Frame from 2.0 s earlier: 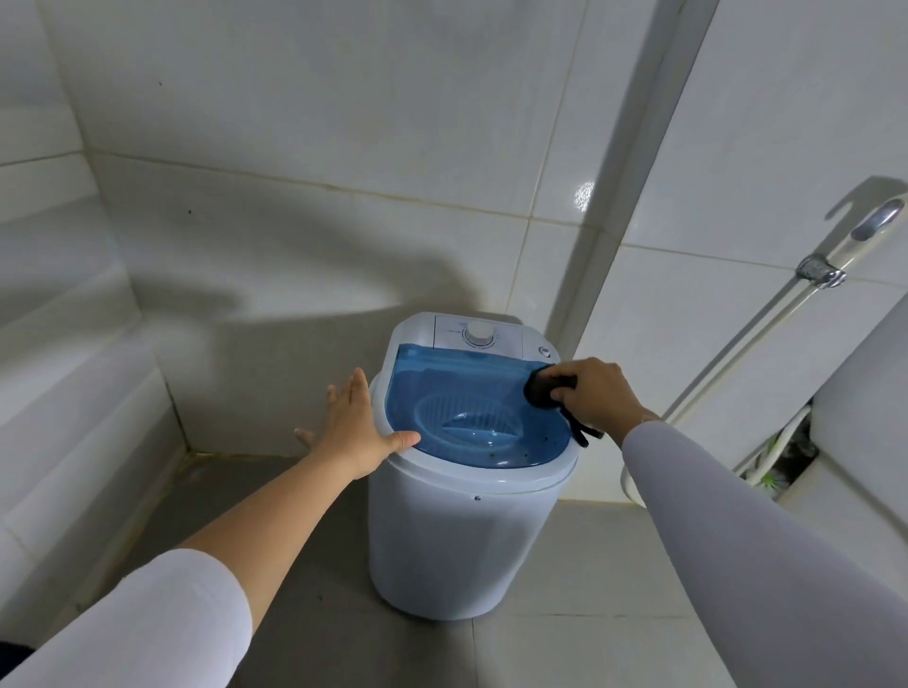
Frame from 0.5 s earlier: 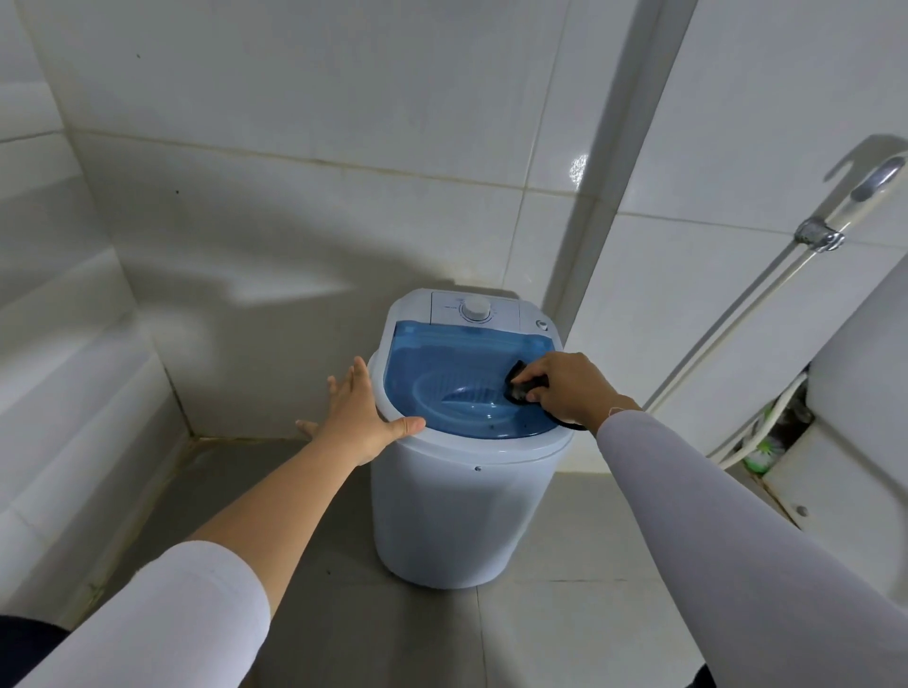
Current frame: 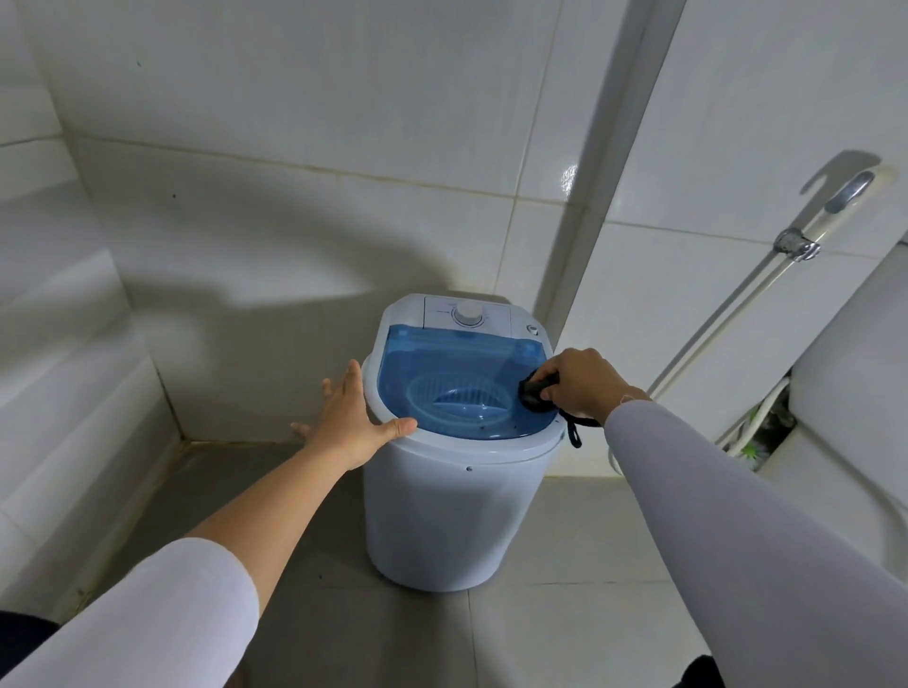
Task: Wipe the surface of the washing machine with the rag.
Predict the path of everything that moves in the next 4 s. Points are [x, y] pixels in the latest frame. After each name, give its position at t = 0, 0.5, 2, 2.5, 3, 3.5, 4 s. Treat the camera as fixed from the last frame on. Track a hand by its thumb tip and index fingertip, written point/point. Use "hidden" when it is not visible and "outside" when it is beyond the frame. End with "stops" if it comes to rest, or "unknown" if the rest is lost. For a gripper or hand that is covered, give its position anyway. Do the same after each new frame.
dark gray rag: [538, 394] [406, 392] [504, 421] [558, 425] [517, 359] [480, 387] [443, 389]
left hand: [415, 416]/[351, 355] [377, 350]/[322, 320] [431, 418]/[370, 376] [430, 419]/[383, 384] [431, 416]/[370, 367] stops
right hand: [545, 390]/[527, 383] [410, 388]/[393, 372] [507, 436]/[493, 422] [557, 434]/[544, 418] [525, 365]/[512, 351] [490, 397]/[471, 386] [452, 389]/[433, 378]

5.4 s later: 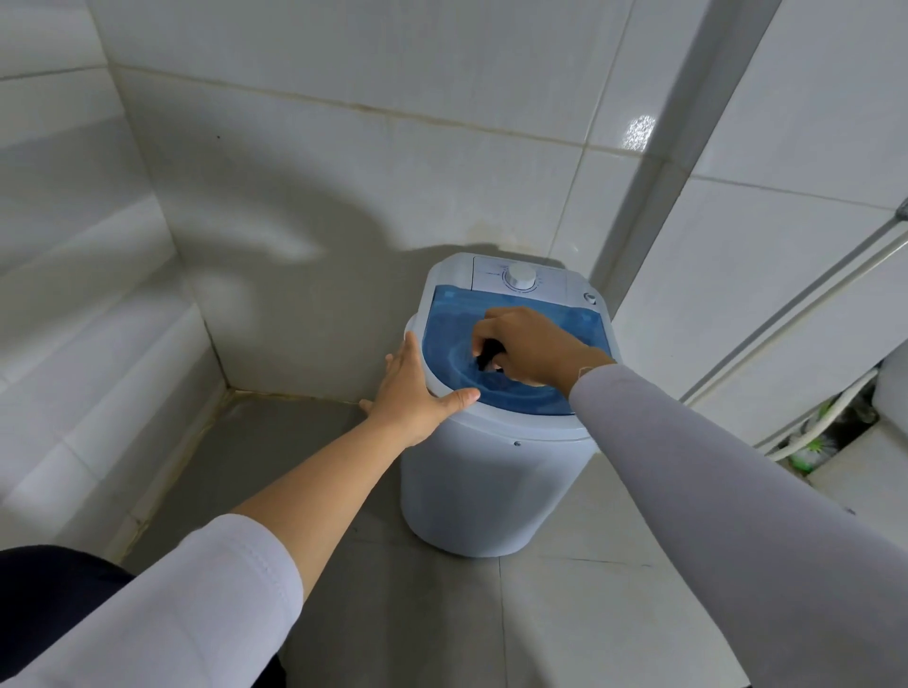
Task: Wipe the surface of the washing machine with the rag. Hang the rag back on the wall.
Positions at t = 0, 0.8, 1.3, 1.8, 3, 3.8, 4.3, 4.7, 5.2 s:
dark gray rag: [491, 355] [525, 365] [493, 360] [548, 350] [573, 357] [505, 319] [369, 276] [311, 175] outside
left hand: [477, 387]/[406, 325] [476, 385]/[402, 324] [477, 386]/[402, 325] [479, 386]/[421, 325] [583, 311]/[569, 309] [515, 224]/[498, 239] [348, 189]/[346, 205] [281, 93]/[278, 100] outside
right hand: [494, 355]/[476, 347] [528, 352]/[511, 354] [501, 345]/[482, 346] [547, 318]/[538, 307] [596, 306]/[594, 305] [559, 205]/[549, 205] [414, 175]/[404, 175] [346, 111]/[297, 92] outside

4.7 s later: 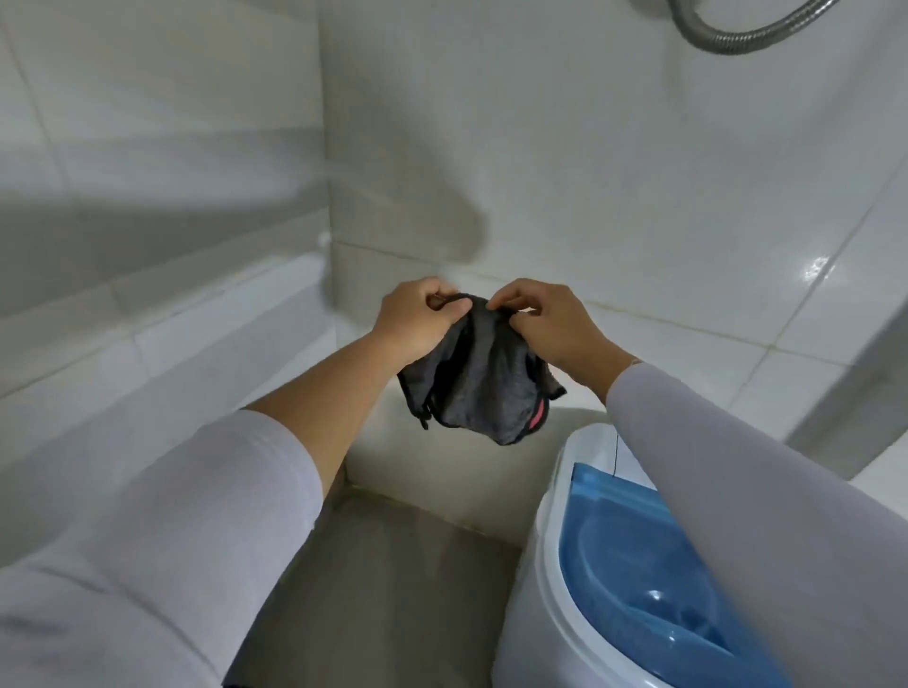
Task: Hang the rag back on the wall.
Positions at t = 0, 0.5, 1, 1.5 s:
dark gray rag: [482, 373] [474, 38] outside outside
left hand: [469, 300]/[463, 300] outside outside outside
right hand: [525, 324]/[487, 311] outside outside outside

